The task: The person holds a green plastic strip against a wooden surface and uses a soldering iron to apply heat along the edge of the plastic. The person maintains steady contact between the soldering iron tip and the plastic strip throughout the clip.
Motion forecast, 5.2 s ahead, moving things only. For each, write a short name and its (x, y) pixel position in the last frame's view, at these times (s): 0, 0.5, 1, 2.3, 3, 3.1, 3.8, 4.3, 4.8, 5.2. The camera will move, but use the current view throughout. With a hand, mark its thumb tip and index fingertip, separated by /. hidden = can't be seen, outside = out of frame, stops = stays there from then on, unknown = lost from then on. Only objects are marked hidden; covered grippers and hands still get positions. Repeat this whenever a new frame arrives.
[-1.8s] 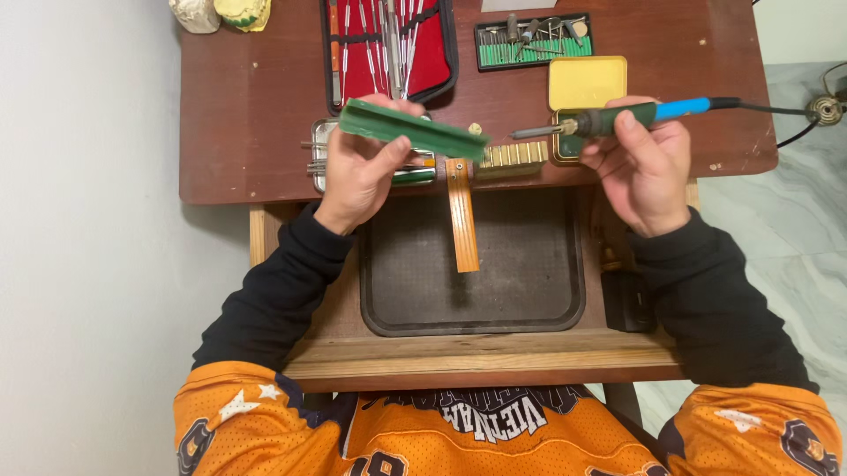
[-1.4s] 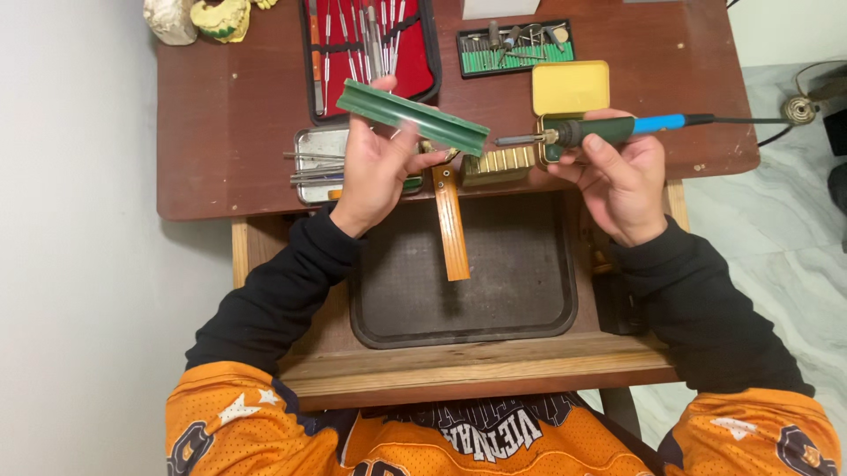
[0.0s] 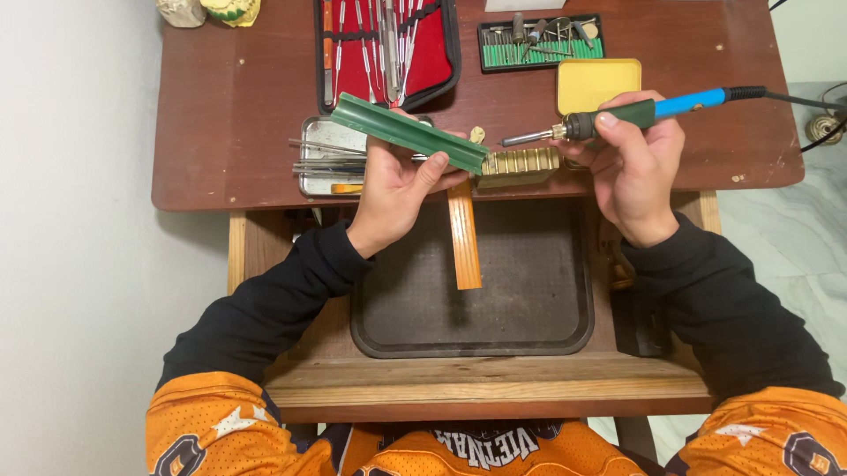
green channel-shaped strip: (409, 134) (409, 132) (408, 133) (411, 132) (410, 132) (410, 133) (411, 134) (415, 130) (419, 125) (425, 115)
left hand: (440, 154)/(416, 119) (445, 161)/(421, 126) (443, 161)/(418, 125) (447, 161)/(420, 114) (448, 162)/(421, 113) (447, 161)/(420, 114) (447, 165)/(420, 110) (452, 162)/(419, 92) (454, 156)/(417, 81) (458, 155)/(432, 79)

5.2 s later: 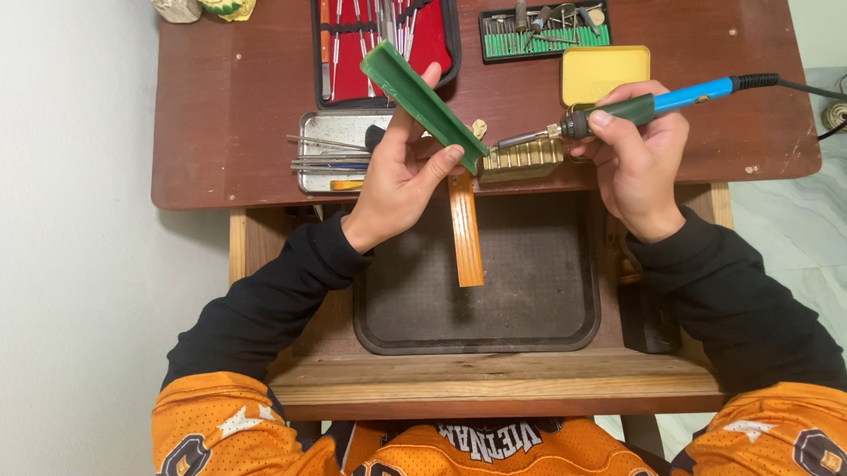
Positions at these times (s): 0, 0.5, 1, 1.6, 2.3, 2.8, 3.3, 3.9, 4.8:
green channel-shaped strip: (425, 108) (434, 99) (441, 92) stops
left hand: (459, 149)/(432, 71) (466, 143)/(443, 63) (467, 140)/(451, 56) (466, 138)/(447, 56) (467, 136)/(442, 52) (468, 138)/(446, 52) (470, 139)/(448, 54) (467, 137)/(438, 50) (466, 137)/(439, 51)

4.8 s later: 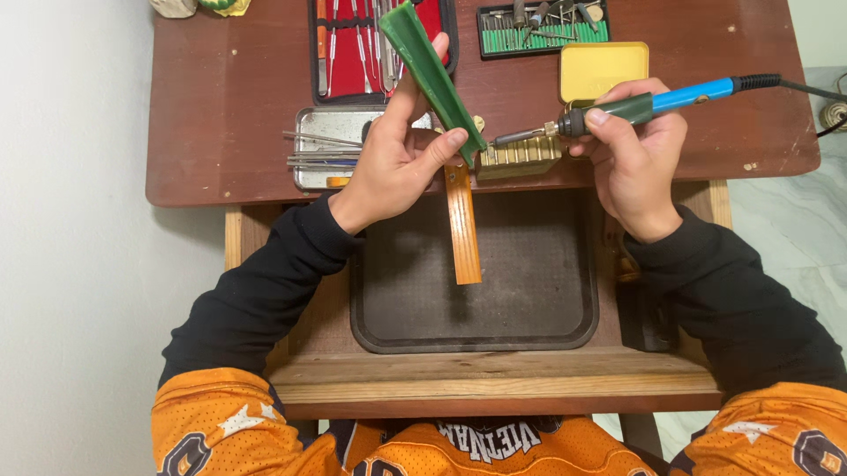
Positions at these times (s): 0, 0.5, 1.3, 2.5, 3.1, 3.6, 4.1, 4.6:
green channel-shaped strip: (433, 85) (432, 85) (434, 85) (444, 84) (452, 91) (449, 87) stops
left hand: (464, 133)/(437, 46) (464, 133)/(435, 46) (464, 133)/(440, 47) (473, 135)/(449, 49) (480, 143)/(461, 56) (476, 141)/(455, 53) (476, 141)/(458, 57) (476, 139)/(449, 54)

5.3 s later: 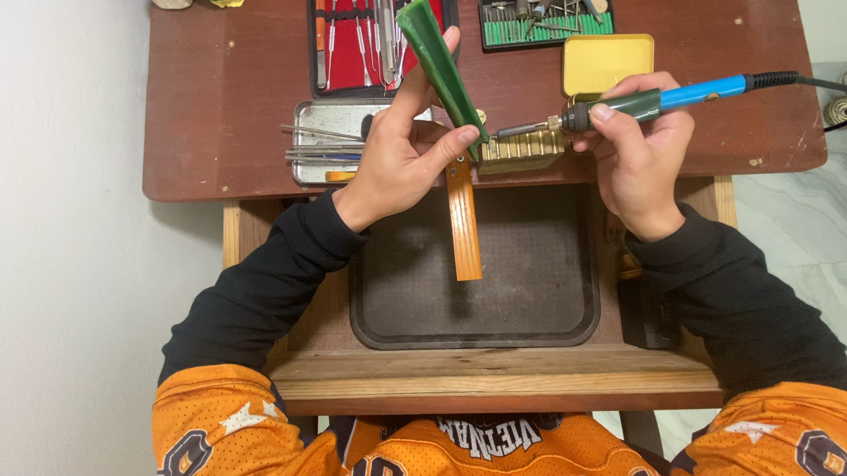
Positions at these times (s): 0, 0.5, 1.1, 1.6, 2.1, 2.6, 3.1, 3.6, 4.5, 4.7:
green channel-shaped strip: (443, 78) (445, 79) (446, 73) (442, 74) (446, 78) (446, 77) (445, 74) (433, 67) stops
left hand: (475, 129)/(449, 40) (475, 131)/(450, 43) (467, 125)/(452, 37) (462, 124)/(454, 40) (466, 126)/(454, 41) (465, 126)/(457, 44) (468, 125)/(454, 41) (465, 117)/(442, 34) (462, 114)/(435, 28) (463, 115)/(436, 28)

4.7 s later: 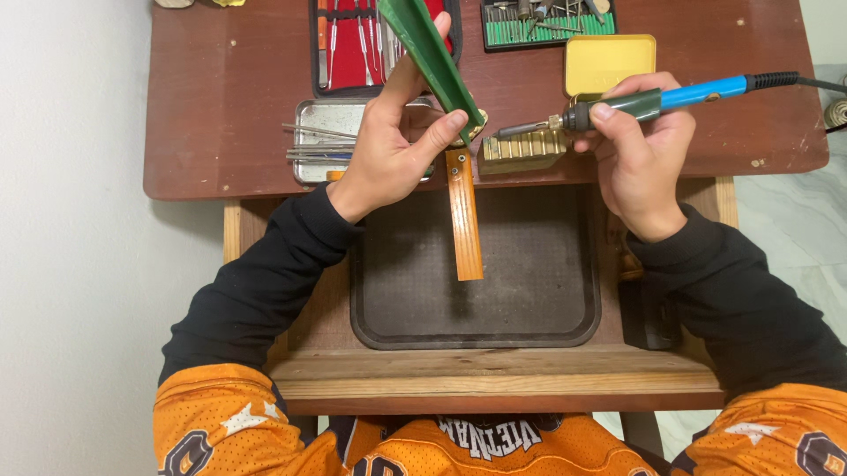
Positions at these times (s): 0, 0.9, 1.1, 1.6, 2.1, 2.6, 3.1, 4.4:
green channel-shaped strip: (430, 63) (415, 92) (409, 111) stops
left hand: (465, 115)/(439, 27) (457, 134)/(426, 76) (455, 146)/(423, 101) (458, 146)/(422, 103) (457, 145)/(423, 104) (456, 146)/(424, 102) (456, 145)/(426, 100) (447, 143)/(420, 96)

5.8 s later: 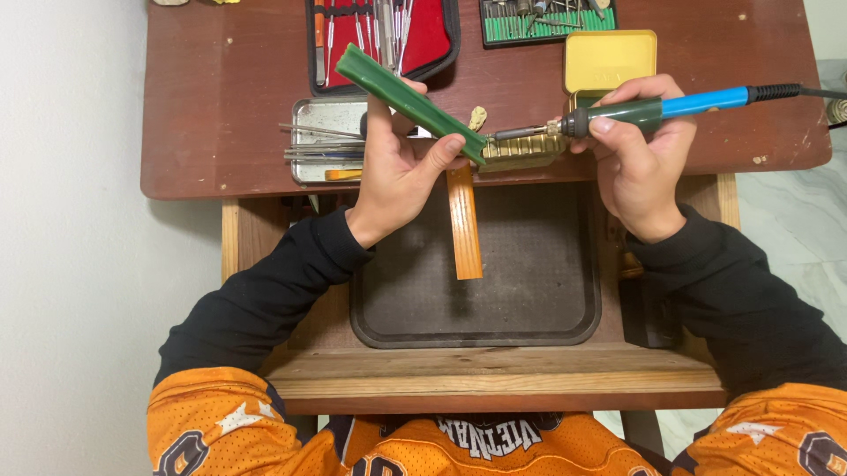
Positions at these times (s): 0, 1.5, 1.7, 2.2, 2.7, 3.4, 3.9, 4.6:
green channel-shaped strip: (412, 104) (440, 84) (441, 71) (454, 65) (480, 61) (474, 59) (477, 60) (470, 57)
left hand: (458, 140)/(424, 98) (478, 136)/(445, 48) (472, 125)/(453, 43) (474, 107)/(452, 22) (483, 96)/(484, 28) (474, 87)/(481, 28) (476, 90)/(482, 29) (468, 80)/(474, 32)

